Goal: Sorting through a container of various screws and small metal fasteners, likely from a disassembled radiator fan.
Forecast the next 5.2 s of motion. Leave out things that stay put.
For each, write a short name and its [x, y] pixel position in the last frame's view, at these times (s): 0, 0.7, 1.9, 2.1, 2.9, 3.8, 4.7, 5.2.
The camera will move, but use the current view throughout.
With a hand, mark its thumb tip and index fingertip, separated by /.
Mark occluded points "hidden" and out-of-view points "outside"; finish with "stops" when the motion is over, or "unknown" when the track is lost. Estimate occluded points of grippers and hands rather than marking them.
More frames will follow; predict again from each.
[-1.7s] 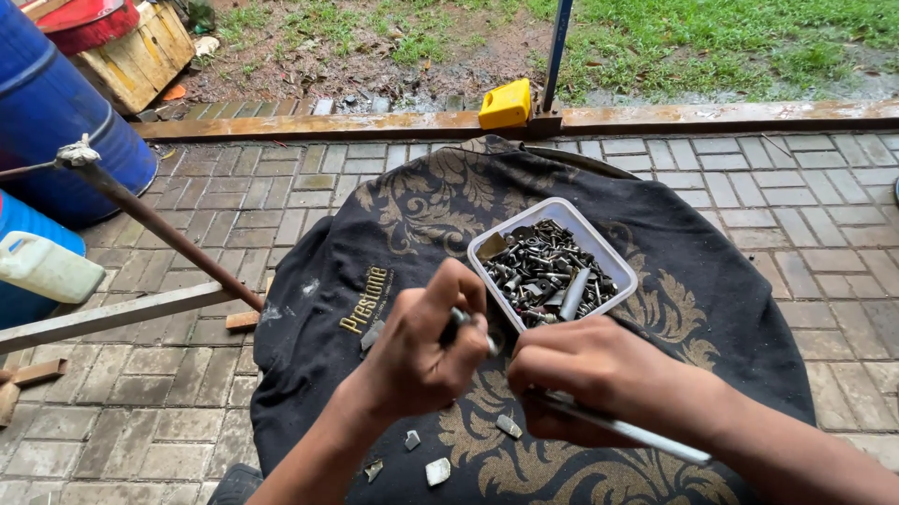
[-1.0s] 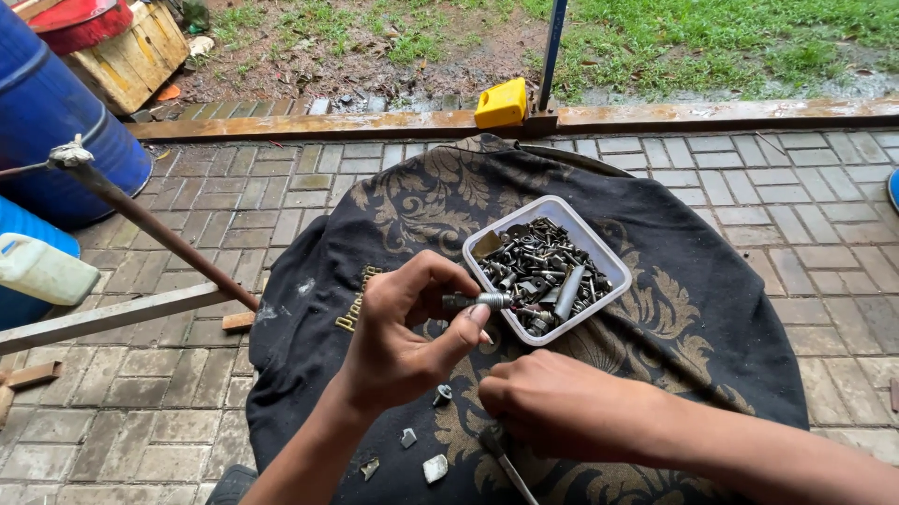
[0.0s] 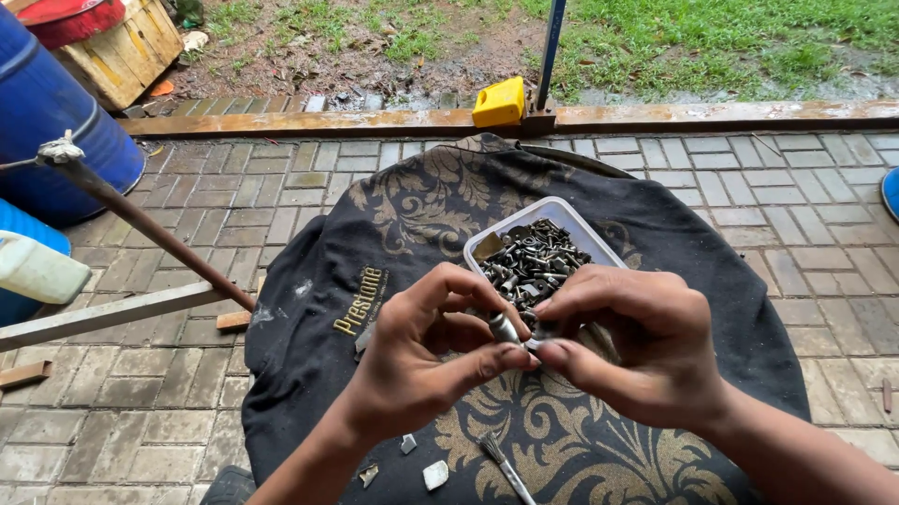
small metal cylindrical part: [503, 330] [509, 324] [517, 323] [512, 320] [522, 322] [529, 326] stops
small grey sandpaper scrap: [534, 345] [541, 318] [551, 313] [538, 318] [537, 320] [541, 322] [541, 322] [540, 334]
left hand: [525, 360]/[505, 313] [527, 358]/[508, 306] [528, 343]/[520, 314] [531, 339]/[523, 310] [523, 336]/[526, 303] [528, 341]/[540, 301] stops
right hand: [538, 351]/[539, 316] [543, 327]/[554, 315] [549, 329]/[565, 295] [545, 337]/[554, 323] [534, 338]/[546, 327] [540, 323]/[555, 320] [542, 322]/[571, 309] [540, 332]/[566, 320]

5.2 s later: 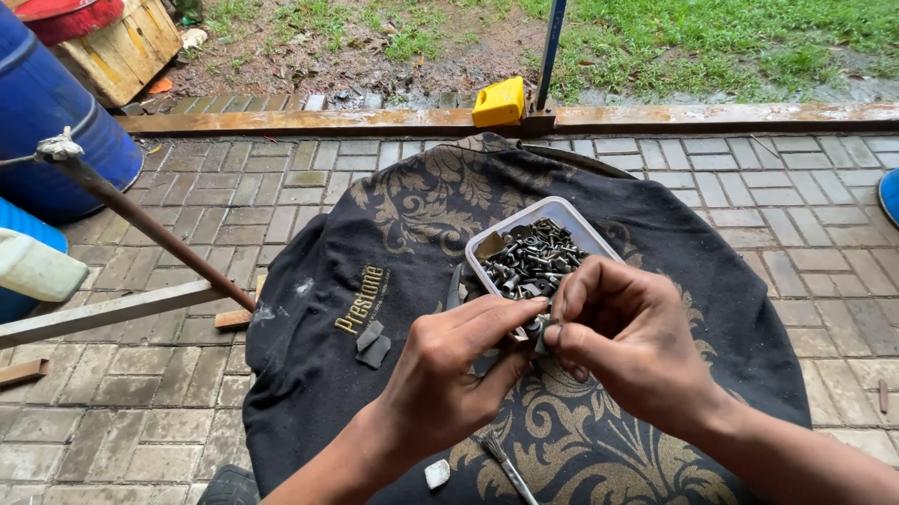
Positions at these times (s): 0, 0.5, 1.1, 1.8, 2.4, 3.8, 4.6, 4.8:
small metal cylindrical part: [530, 330] [537, 330] [534, 331] [535, 331] [535, 328] [514, 312] [517, 318] [520, 321]
small grey sandpaper scrap: [544, 334] [563, 301] [549, 329] [550, 328] [546, 325] [568, 291] [533, 308] [534, 315]
left hand: [532, 346]/[546, 306] [544, 358]/[550, 302] [545, 357]/[542, 305] [548, 362]/[542, 312] [545, 359]/[542, 309] [530, 336]/[521, 287] [532, 343]/[524, 292] [534, 347]/[525, 294]
right hand: [543, 332]/[569, 320] [566, 297]/[590, 287] [560, 355]/[563, 338] [556, 356]/[559, 339] [549, 347]/[552, 334] [569, 310]/[602, 282] [541, 323]/[535, 307] [547, 331]/[536, 318]

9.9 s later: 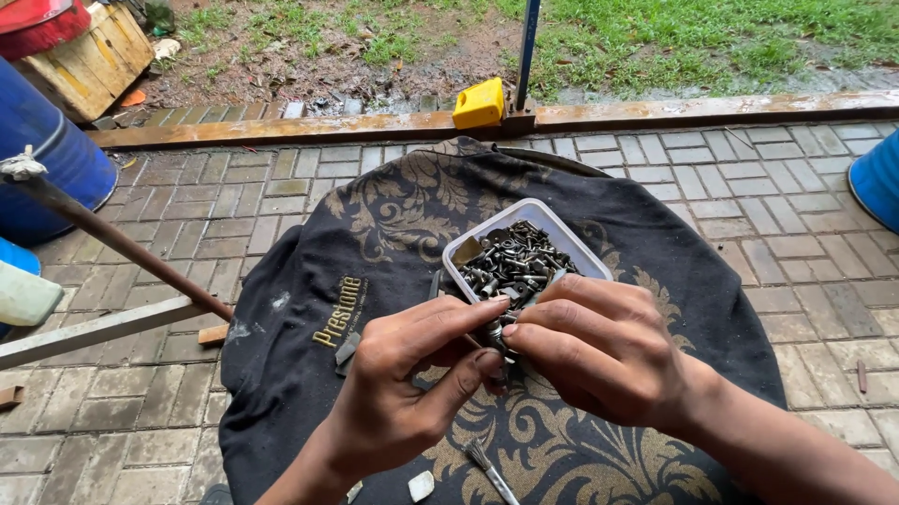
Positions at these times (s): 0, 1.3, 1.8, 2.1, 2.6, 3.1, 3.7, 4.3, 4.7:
small metal cylindrical part: [496, 334] [482, 330] [435, 266] [426, 261] [430, 266] [429, 270] [436, 277] [419, 270] [403, 262]
small grey sandpaper scrap: [507, 328] [503, 300] hidden hidden hidden hidden hidden [462, 395] [462, 395]
left hand: [496, 359]/[509, 305] [489, 351]/[495, 295] [439, 276]/[445, 236] [432, 277]/[433, 233] [435, 280]/[436, 241] [435, 283]/[433, 244] [440, 289]/[440, 246] [430, 285]/[420, 243] [416, 274]/[405, 241]
right hand: [526, 352]/[511, 333] [523, 315]/[510, 302] [469, 391]/[480, 397] [403, 458]/[408, 445] [419, 470]/[422, 450] [421, 422]/[420, 424] [447, 403]/[445, 396] [447, 376]/[445, 372] [447, 375]/[445, 377]

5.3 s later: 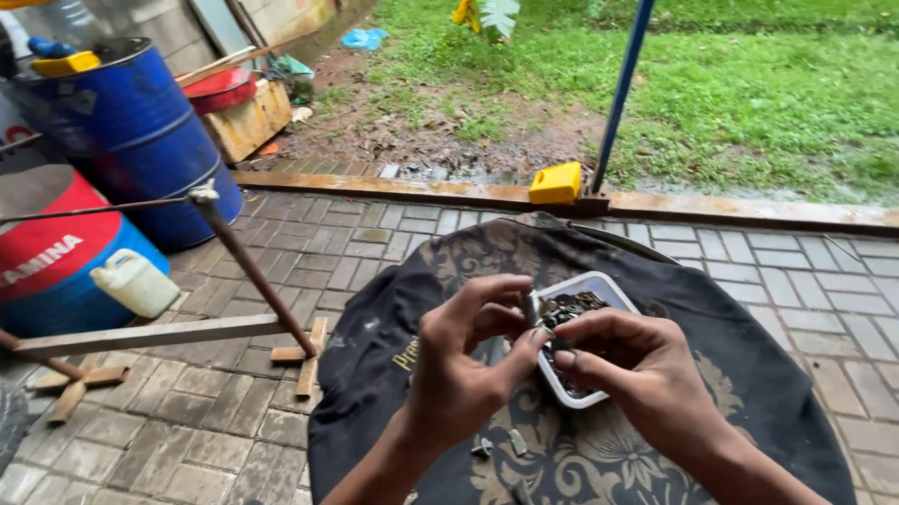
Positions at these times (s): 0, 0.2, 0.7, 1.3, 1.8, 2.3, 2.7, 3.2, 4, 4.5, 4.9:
small metal cylindrical part: [531, 309] [556, 347] [571, 386] [569, 376] stops
small grey sandpaper scrap: [556, 346] [572, 359] [580, 383] [580, 369] stops
left hand: [544, 337]/[532, 288] [567, 376]/[560, 323] [583, 414]/[576, 367] [584, 399]/[575, 353] [586, 398]/[577, 353] [581, 396]/[578, 353] [577, 388]/[579, 349] [578, 388]/[577, 353] stops
right hand: [560, 361]/[557, 338] [577, 371]/[582, 366] [591, 406]/[591, 391] [586, 390]/[586, 375] [593, 386]/[591, 374] [595, 382]/[593, 371] [588, 374]/[593, 367] [585, 377]/[586, 370] [585, 381]/[590, 372] [584, 383]/[590, 374] [590, 374]/[591, 367]

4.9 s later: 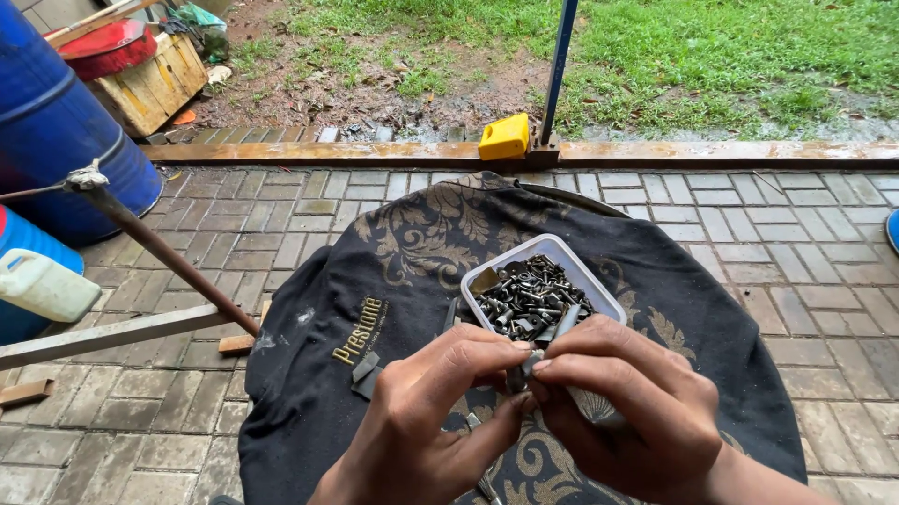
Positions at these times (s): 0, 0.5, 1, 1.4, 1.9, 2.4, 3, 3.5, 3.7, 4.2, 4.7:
small metal cylindrical part: [518, 376] [516, 375] [515, 376] [508, 365] [507, 356] [505, 349] [503, 340] [499, 338] [502, 337] stops
small grey sandpaper scrap: [530, 365] [528, 368] [526, 366] [520, 357] [519, 343] stops
left hand: [532, 394]/[527, 358] [532, 394]/[527, 358] [526, 394]/[526, 356] [517, 383]/[516, 350] [510, 382]/[518, 336] [510, 371]/[517, 330] [506, 365]/[510, 321] [501, 356]/[508, 315] [502, 357]/[510, 313] [512, 362]/[516, 321] [509, 361]/[519, 319]
right hand: [539, 376]/[540, 368] [536, 381]/[537, 374] [536, 379]/[536, 374] [533, 373]/[534, 366] [528, 363]/[529, 356] [531, 353]/[534, 339] [518, 347]/[527, 342] [524, 340]/[533, 336] [517, 343]/[533, 346] [522, 340]/[544, 345] [523, 334]/[541, 341]

